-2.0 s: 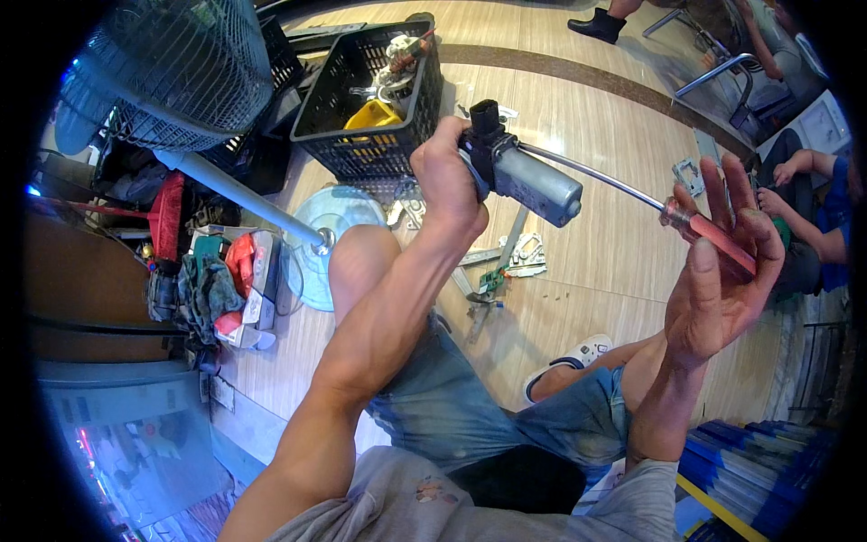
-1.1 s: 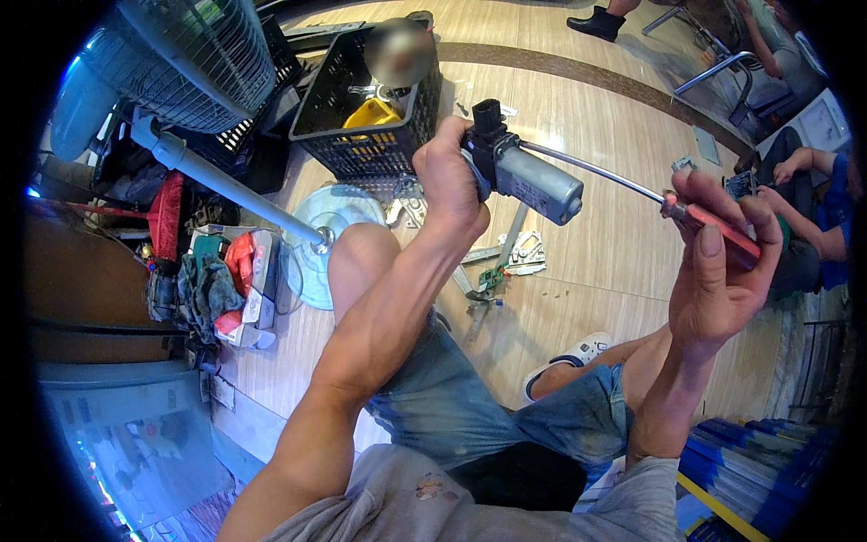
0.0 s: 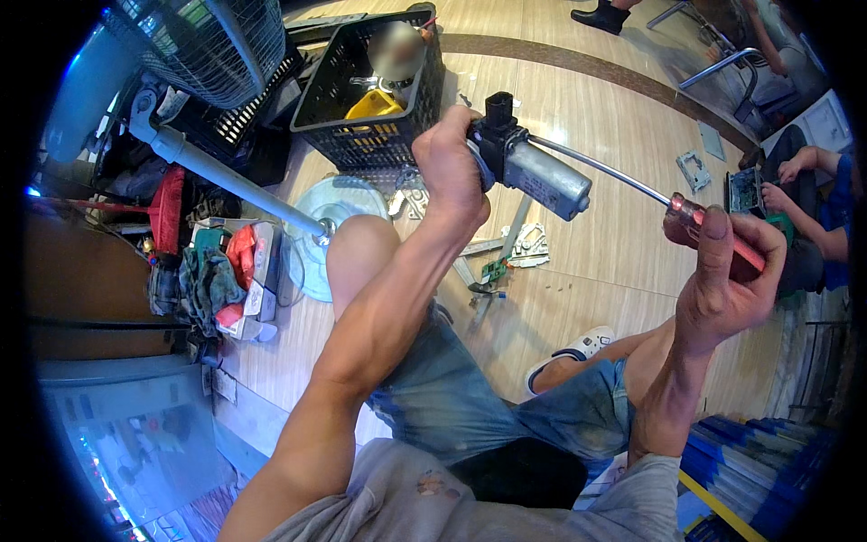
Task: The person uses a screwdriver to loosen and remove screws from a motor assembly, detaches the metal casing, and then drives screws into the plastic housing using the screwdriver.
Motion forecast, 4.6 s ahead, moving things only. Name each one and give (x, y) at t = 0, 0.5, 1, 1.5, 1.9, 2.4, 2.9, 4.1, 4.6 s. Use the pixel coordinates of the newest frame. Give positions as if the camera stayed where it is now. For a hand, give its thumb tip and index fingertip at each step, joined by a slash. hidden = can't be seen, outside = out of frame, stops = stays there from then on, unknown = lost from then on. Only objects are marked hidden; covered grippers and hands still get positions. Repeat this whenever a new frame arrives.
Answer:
silver and black motor assembly: (528, 163) (522, 158) (512, 152) (515, 156) (495, 153) (448, 145) (450, 140) (460, 157) (496, 121)
red-handled screwdriver: (664, 201) (657, 194) (647, 188) (652, 190) (668, 187) (640, 177) (630, 177) (614, 189) (643, 218)
left hand: (469, 110)/(486, 122) (459, 108)/(472, 121) (447, 101)/(462, 106) (453, 105)/(471, 116) (419, 99)/(452, 92) (421, 95)/(448, 89) (417, 97)/(442, 90) (425, 105)/(445, 99) (456, 91)/(476, 94)
right hand: (706, 218)/(733, 208) (696, 223)/(735, 213) (695, 234)/(727, 201) (690, 231)/(727, 203) (674, 180)/(706, 161) (646, 208)/(684, 188) (638, 208)/(676, 198) (641, 219)/(680, 213) (675, 246)/(717, 233)

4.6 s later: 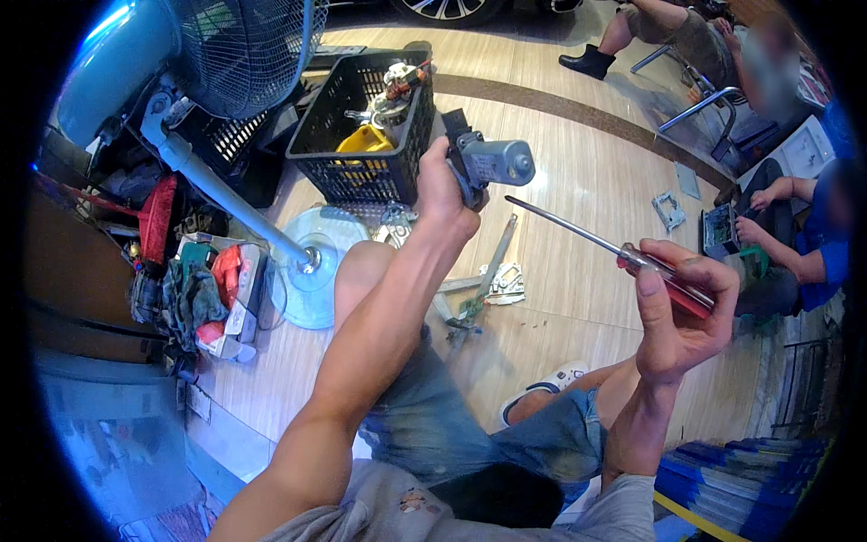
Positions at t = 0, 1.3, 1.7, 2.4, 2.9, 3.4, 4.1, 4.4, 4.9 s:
silver and black motor assembly: (486, 161) (484, 157) (483, 155) (481, 154) (483, 156) (496, 172) stops
red-handled screwdriver: (615, 251) (588, 241) (593, 244) (584, 245) (581, 242) (595, 244) (598, 232) stops
right hand: (644, 274)/(682, 261) (616, 274)/(658, 255) (623, 277)/(666, 263) (614, 276)/(659, 261) (608, 272)/(651, 258) (625, 264)/(675, 241) (639, 247)/(673, 227) (635, 252)/(667, 226) (632, 246)/(664, 217)

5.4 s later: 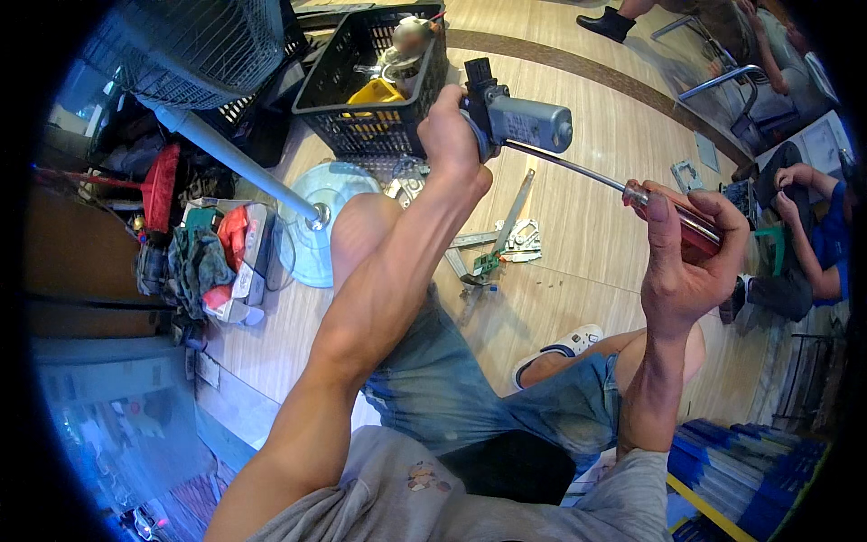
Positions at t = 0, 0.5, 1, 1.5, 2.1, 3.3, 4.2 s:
red-handled screwdriver: (620, 188) (621, 188) (619, 188) (612, 195) (609, 194) (615, 190) (603, 194)
left hand: (460, 88)/(479, 94) (460, 86)/(477, 92) (455, 85)/(475, 90) (450, 84)/(474, 89) (445, 84)/(468, 88) (457, 87)/(477, 94) (445, 83)/(461, 92)
right hand: (653, 208)/(690, 187) (648, 209)/(681, 196) (646, 221)/(684, 199) (646, 204)/(675, 182) (640, 205)/(672, 177) (644, 212)/(674, 200) (640, 208)/(656, 209)

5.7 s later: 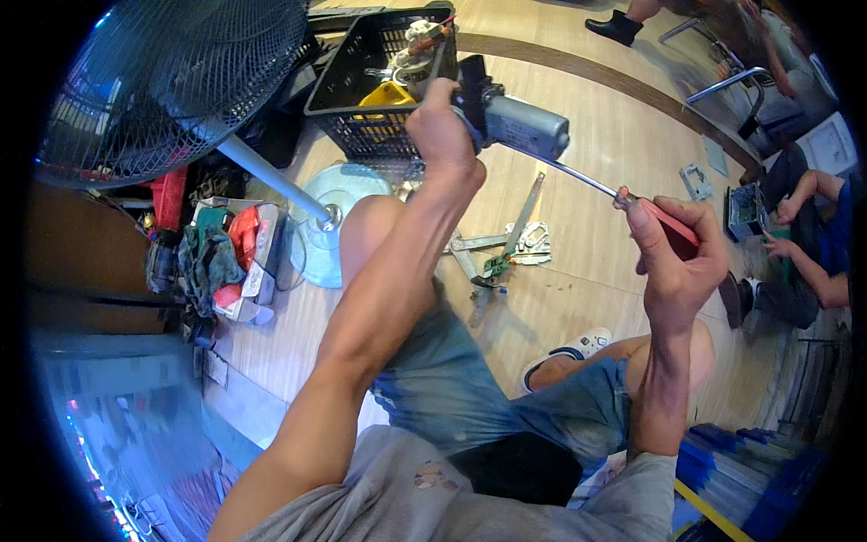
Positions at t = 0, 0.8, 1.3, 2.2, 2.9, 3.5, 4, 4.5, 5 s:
silver and black motor assembly: (507, 121) (499, 121) (494, 122) (513, 142) (520, 147) (514, 141) (516, 147) stops
red-handled screwdriver: (610, 195) (599, 202) (586, 198) (567, 224) (568, 224) (620, 231) (611, 215) stops
left hand: (440, 80)/(458, 78) (435, 74)/(458, 76) (437, 70)/(454, 87) (456, 76)/(460, 110) (462, 81)/(463, 112) (468, 83)/(482, 94) (476, 83)/(487, 98) stops
right hand: (630, 208)/(648, 204) (621, 227)/(639, 215) (603, 220)/(616, 211) (566, 237)/(571, 219) (576, 240)/(575, 236) (625, 253)/(625, 224) (623, 243)/(627, 216) stops

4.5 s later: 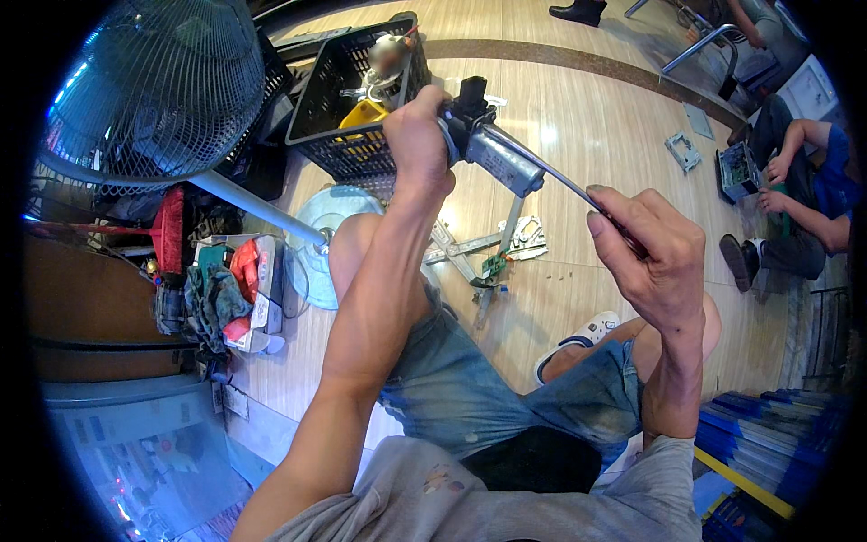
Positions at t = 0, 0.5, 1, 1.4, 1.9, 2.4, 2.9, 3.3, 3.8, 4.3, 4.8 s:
silver and black motor assembly: (489, 146) (494, 147) (488, 145) (482, 153) (488, 146) (487, 150) (492, 151) (488, 153) (491, 155) (466, 136) (472, 141)
red-handled screwdriver: (584, 195) (588, 193) (572, 191) (560, 213) (566, 197) (565, 212) (563, 218) (556, 202) (556, 209) (590, 178) (564, 191)
left hand: (442, 91)/(455, 106) (445, 90)/(456, 107) (436, 84)/(448, 107) (426, 86)/(435, 115) (431, 89)/(440, 116) (430, 88)/(438, 118) (433, 87)/(439, 116) (433, 89)/(438, 119) (430, 91)/(431, 121) (420, 86)/(437, 88) (431, 86)/(448, 83)
right hand: (602, 222)/(598, 197) (600, 220)/(598, 195) (596, 222)/(587, 192) (580, 225)/(561, 221) (574, 225)/(578, 197) (571, 227)/(569, 210) (583, 212)/(551, 231) (566, 221)/(567, 207) (562, 221)/(562, 237) (597, 217)/(594, 197) (576, 219)/(574, 188)

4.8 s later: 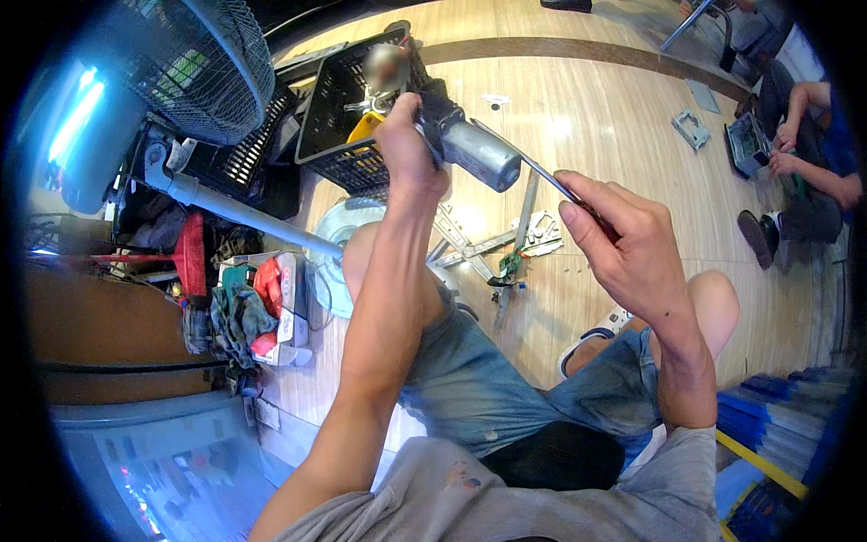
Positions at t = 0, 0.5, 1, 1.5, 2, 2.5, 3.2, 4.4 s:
red-handled screwdriver: (555, 183) (545, 181) (546, 179) (546, 177) (547, 175) (558, 180) (554, 183) (550, 208)
left hand: (418, 95)/(434, 90) (420, 96)/(437, 91) (420, 95)/(438, 90) (415, 93)/(430, 88) (419, 96)/(430, 98) (423, 95)/(435, 98) (419, 95)/(433, 97) (407, 97)/(417, 120)
right hand: (570, 211)/(566, 179) (564, 211)/(556, 178) (563, 211)/(556, 177) (561, 209)/(553, 175) (567, 205)/(559, 169) (578, 211)/(569, 176) (572, 213)/(563, 179) (576, 220)/(553, 217)

